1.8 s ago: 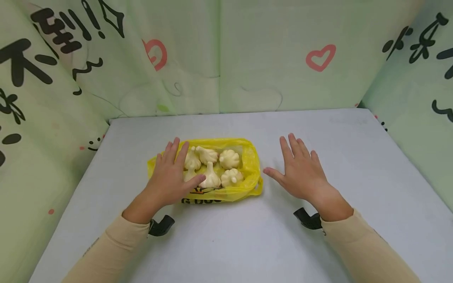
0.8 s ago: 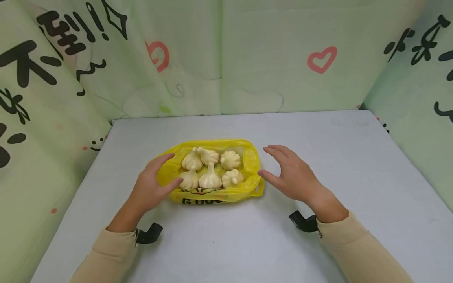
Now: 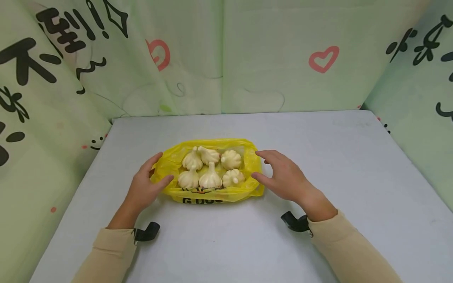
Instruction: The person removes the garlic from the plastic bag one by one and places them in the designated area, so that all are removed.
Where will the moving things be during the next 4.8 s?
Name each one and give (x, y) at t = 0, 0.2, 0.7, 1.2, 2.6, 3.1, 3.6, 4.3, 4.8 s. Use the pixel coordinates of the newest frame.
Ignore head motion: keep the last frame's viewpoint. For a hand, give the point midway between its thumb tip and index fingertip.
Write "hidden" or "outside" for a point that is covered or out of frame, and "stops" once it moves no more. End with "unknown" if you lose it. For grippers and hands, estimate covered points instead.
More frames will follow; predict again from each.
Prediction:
white garlic bulb: (233, 178) (233, 178) (233, 178) (233, 178) (230, 178) (229, 177) (230, 178) (232, 175) (236, 169)
right hand: (261, 164) (255, 166) (246, 172) (242, 174) (239, 176) (239, 173) (237, 175) (239, 172) (243, 167)

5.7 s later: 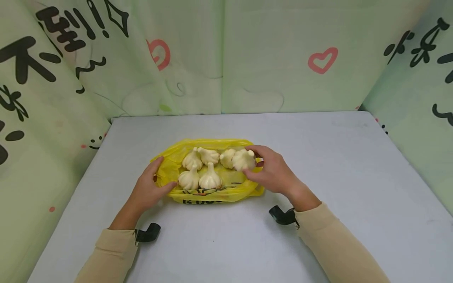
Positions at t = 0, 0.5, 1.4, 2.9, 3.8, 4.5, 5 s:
white garlic bulb: (243, 160) (252, 156) (271, 149) (282, 146) (279, 150) (276, 152) (274, 152)
right hand: (250, 160) (259, 156) (279, 148) (289, 145) (287, 150) (283, 150) (281, 150)

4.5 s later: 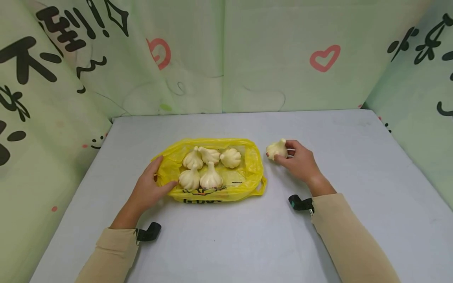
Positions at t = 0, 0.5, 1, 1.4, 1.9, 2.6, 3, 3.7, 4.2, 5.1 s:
right hand: (284, 150) (282, 150) (285, 151) (285, 151) (286, 151) (287, 145) (280, 140) (240, 156) (234, 157) (234, 161)

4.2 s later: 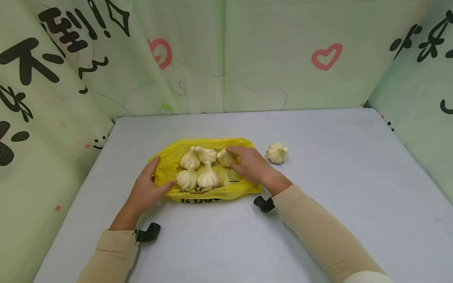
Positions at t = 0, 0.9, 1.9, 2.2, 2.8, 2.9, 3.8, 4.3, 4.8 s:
white garlic bulb: (226, 158) (227, 161) (226, 160) (228, 155) (250, 144) (253, 142) (293, 131) (304, 137) (303, 146)
right hand: (233, 156) (233, 160) (231, 159) (234, 156) (258, 145) (261, 143) (300, 132) (311, 137) (309, 145)

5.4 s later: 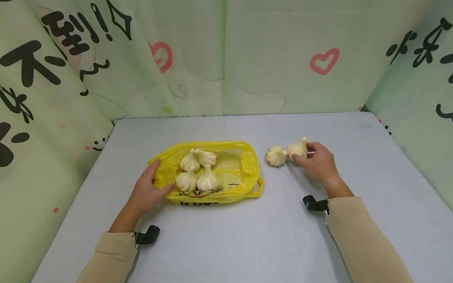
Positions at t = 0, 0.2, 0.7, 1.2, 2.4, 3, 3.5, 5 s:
right hand: (303, 150) (305, 150) (304, 152) (302, 150) (306, 150) (306, 152) (307, 150) (247, 153)

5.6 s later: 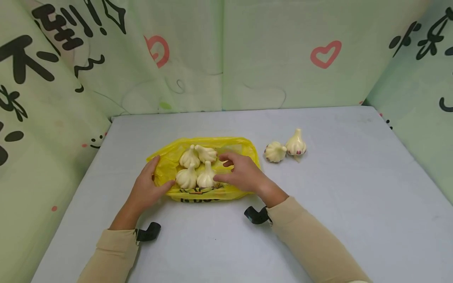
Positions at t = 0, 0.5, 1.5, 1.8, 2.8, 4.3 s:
white garlic bulb: (207, 178) (207, 177) (213, 171) (218, 165) (242, 152) (302, 150)
right hand: (223, 166) (215, 174) (221, 171) (227, 165) (251, 150) (311, 147)

